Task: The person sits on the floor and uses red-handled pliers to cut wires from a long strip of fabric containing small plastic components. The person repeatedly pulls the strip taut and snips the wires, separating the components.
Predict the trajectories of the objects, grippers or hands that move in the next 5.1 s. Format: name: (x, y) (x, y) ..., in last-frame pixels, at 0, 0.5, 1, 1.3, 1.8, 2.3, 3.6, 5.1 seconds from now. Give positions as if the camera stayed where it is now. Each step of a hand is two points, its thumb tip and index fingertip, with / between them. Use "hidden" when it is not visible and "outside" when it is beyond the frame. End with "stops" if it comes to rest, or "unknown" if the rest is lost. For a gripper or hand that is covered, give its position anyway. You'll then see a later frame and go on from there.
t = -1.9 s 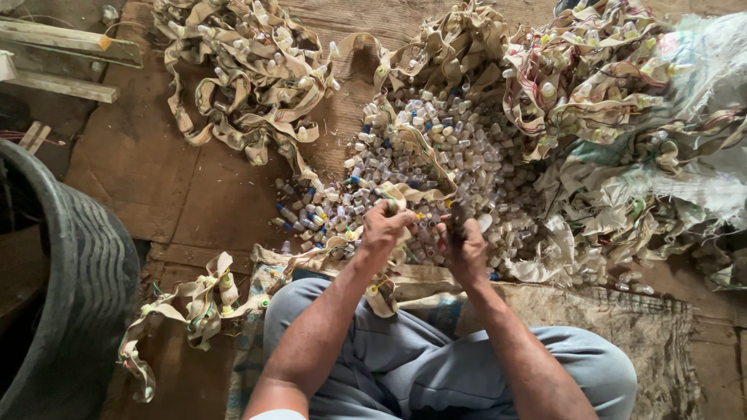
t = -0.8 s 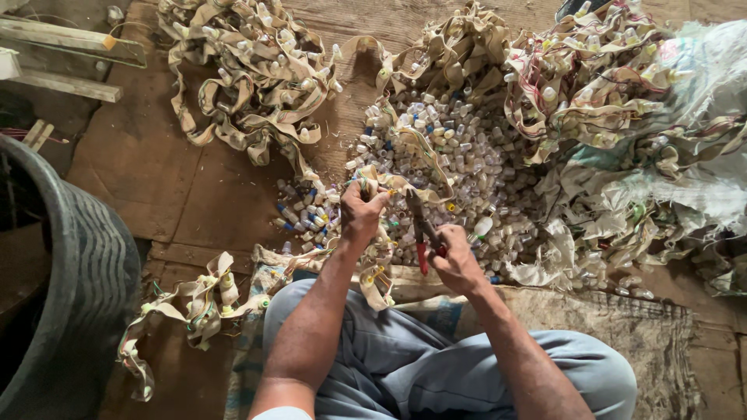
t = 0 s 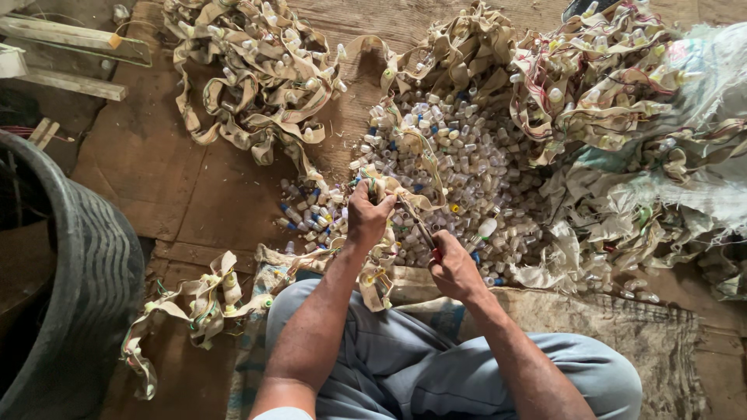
red-handled pliers: (424, 231) (424, 231) (430, 232) (450, 229) (461, 226) (465, 219) (451, 222) (434, 238)
long beige fabric strip with wires and plastic components: (388, 187) (389, 189) (393, 199) (405, 209) (423, 243) (416, 232) (395, 200) (384, 192)
left hand: (394, 195)/(386, 193) (395, 197)/(389, 192) (388, 194)/(389, 198) (397, 211)/(397, 224) (424, 255)/(410, 269) (416, 225)/(423, 243) (407, 205)/(396, 198) (393, 198)/(387, 193)
right hand: (437, 258)/(434, 246) (424, 253)/(429, 249) (425, 254)/(424, 251) (439, 240)/(434, 233) (440, 243)/(440, 231) (442, 236)/(452, 225) (443, 232)/(447, 215) (422, 243)/(425, 253)

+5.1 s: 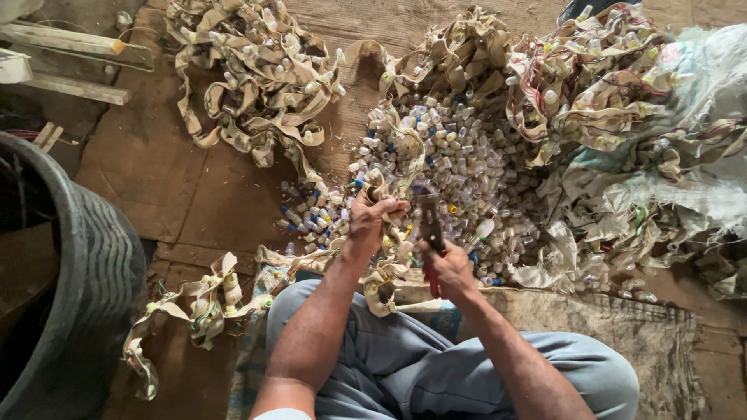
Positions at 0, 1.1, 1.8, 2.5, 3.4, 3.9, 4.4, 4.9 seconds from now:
red-handled pliers: (433, 239) (462, 227) (466, 225) (446, 237) (428, 238) (427, 239) (432, 241) (441, 238)
long beige fabric strip with wires and plastic components: (383, 194) (428, 225) (423, 222) (398, 201) (396, 197) (401, 197) (405, 201) (395, 209)
left hand: (392, 200)/(387, 195) (415, 231)/(418, 233) (429, 233)/(423, 202) (405, 213)/(393, 191) (399, 211)/(391, 187) (404, 217)/(403, 189) (406, 215)/(401, 190) (388, 205)/(385, 206)
right hand: (421, 245)/(424, 254) (439, 240)/(446, 234) (446, 232)/(456, 223) (437, 237)/(436, 235) (430, 253)/(431, 230) (434, 255)/(431, 232) (418, 247)/(426, 260) (427, 244)/(432, 254)

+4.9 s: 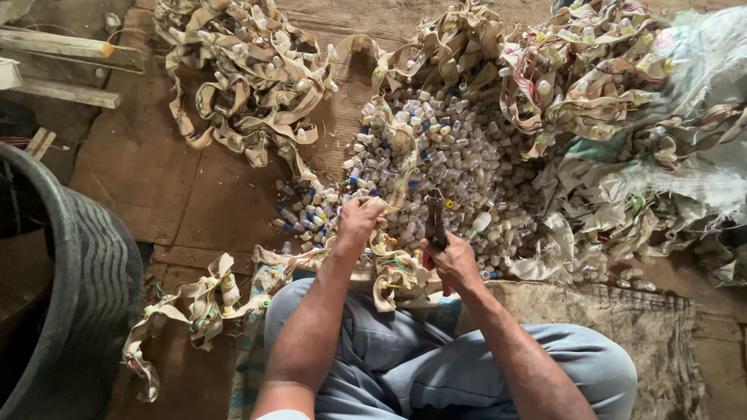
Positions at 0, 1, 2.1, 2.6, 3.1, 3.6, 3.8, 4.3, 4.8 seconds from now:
red-handled pliers: (437, 234) (451, 226) (451, 231) (448, 234) (453, 226) (412, 239) stops
long beige fabric strip with wires and plastic components: (390, 207) (427, 216) (411, 222) (385, 213) (366, 206) (359, 194) stops
left hand: (383, 203)/(381, 204) (426, 237)/(417, 208) (416, 227)/(421, 230) (400, 222)/(397, 220) (380, 209)/(377, 210) (372, 197)/(368, 194) (375, 196)/(372, 197) (375, 200)/(377, 200) (376, 199)/(370, 199)
right hand: (423, 241)/(428, 251) (433, 238)/(442, 219) (436, 242)/(443, 227) (436, 235)/(442, 231) (454, 239)/(445, 237) (417, 274)/(409, 261) (420, 275)/(411, 264) (420, 271)/(415, 262) (422, 270)/(415, 258)

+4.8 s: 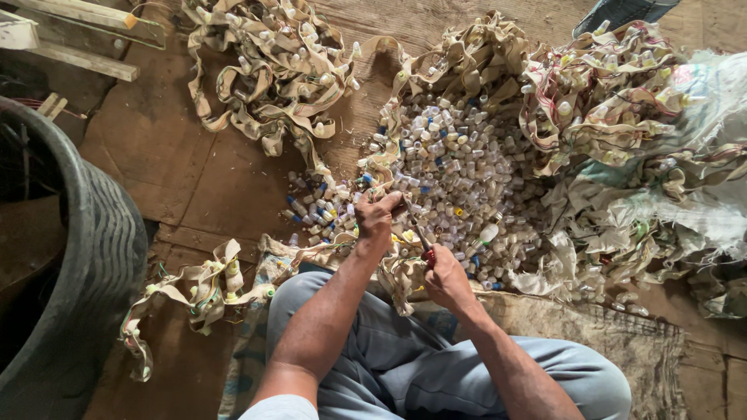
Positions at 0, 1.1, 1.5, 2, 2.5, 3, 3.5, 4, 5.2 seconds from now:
red-handled pliers: (421, 236) (448, 232) (462, 222) (466, 221) (467, 219) (471, 213) (469, 213) (460, 216) (419, 236)
long beige fabric strip with wires and plastic components: (382, 188) (397, 196) (421, 212) (438, 228) (433, 238) (433, 231) (418, 204) (412, 200) (387, 185)
left hand: (396, 193)/(390, 193) (398, 205)/(404, 208) (410, 235)/(418, 234) (421, 263)/(428, 268) (419, 292)/(410, 284) (434, 260)/(430, 257) (428, 218)/(427, 220) (429, 220)/(424, 216) (397, 194)/(396, 194)
right hand: (434, 269)/(428, 256) (438, 240)/(436, 252) (453, 237)/(448, 236) (456, 227)/(445, 226) (450, 230)/(455, 225) (446, 228)/(449, 222) (447, 226)/(458, 216) (445, 225)/(452, 214) (421, 261)/(420, 240)

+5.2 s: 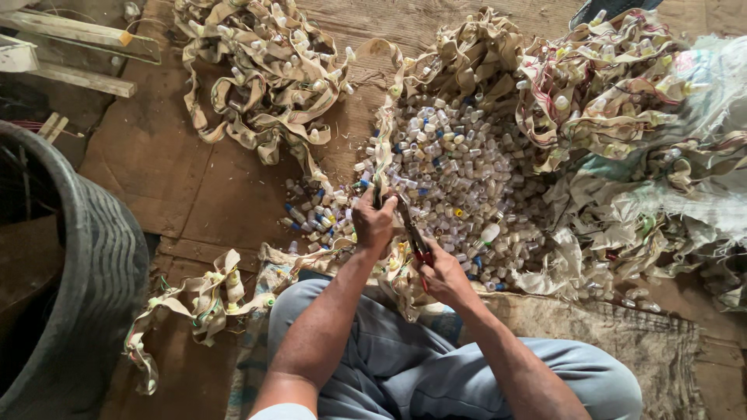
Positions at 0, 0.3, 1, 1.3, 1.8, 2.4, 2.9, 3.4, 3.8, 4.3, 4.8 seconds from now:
left hand: (391, 198)/(390, 197) (392, 200)/(392, 203) (392, 198)/(392, 198) (386, 197)/(388, 196) (383, 197)/(382, 195) (391, 198)/(392, 197) (385, 191)/(387, 192) (393, 197)/(394, 197) (395, 200)/(396, 199) (395, 204)/(397, 206) (393, 213)/(394, 212)
right hand: (418, 264)/(416, 243) (421, 263)/(419, 238) (441, 249)/(434, 223) (443, 249)/(435, 220) (429, 244)/(426, 222) (417, 246)/(421, 255) (425, 254)/(426, 230) (425, 256)/(429, 229) (432, 256)/(435, 231) (436, 261)/(438, 236) (444, 256)/(440, 234)

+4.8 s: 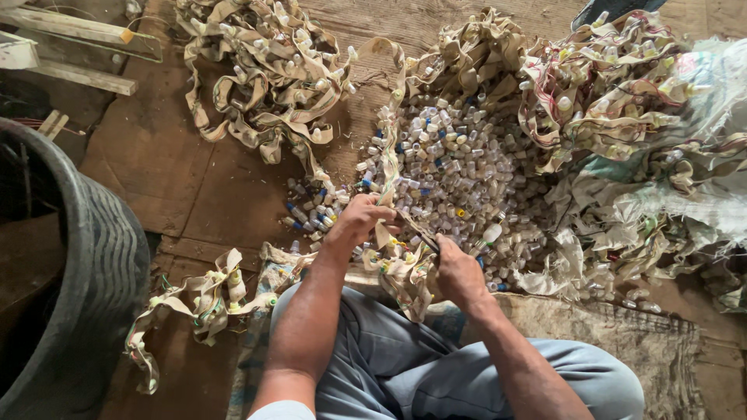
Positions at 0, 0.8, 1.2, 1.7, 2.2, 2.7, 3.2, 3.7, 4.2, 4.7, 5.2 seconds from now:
red-handled pliers: (425, 237) (420, 248) (418, 250) (408, 273) (419, 249) (423, 241) (422, 234) (429, 231) (443, 232) (427, 232) (429, 233)
long beige fabric strip with wires and plastic components: (385, 202) (387, 194) (385, 192) (374, 186) (374, 187) (383, 190) (386, 194) (386, 196) (391, 198) (375, 185) (389, 191)
left hand: (395, 212)/(395, 211) (397, 199)/(401, 198) (397, 195)/(394, 207) (385, 185)/(381, 197) (386, 192)/(387, 194) (394, 193)/(396, 195) (394, 198)/(396, 194) (392, 202)/(395, 205) (399, 204)/(403, 201) (387, 193)/(388, 193) (395, 196)/(395, 201)
right hand: (445, 255)/(442, 233) (423, 256)/(421, 265) (417, 265)/(419, 271) (415, 290)/(418, 291) (425, 281)/(418, 262) (439, 268)/(434, 256) (440, 260)/(434, 249) (445, 251)/(446, 242) (436, 237)/(432, 252) (428, 255)/(426, 249) (437, 255)/(441, 227)

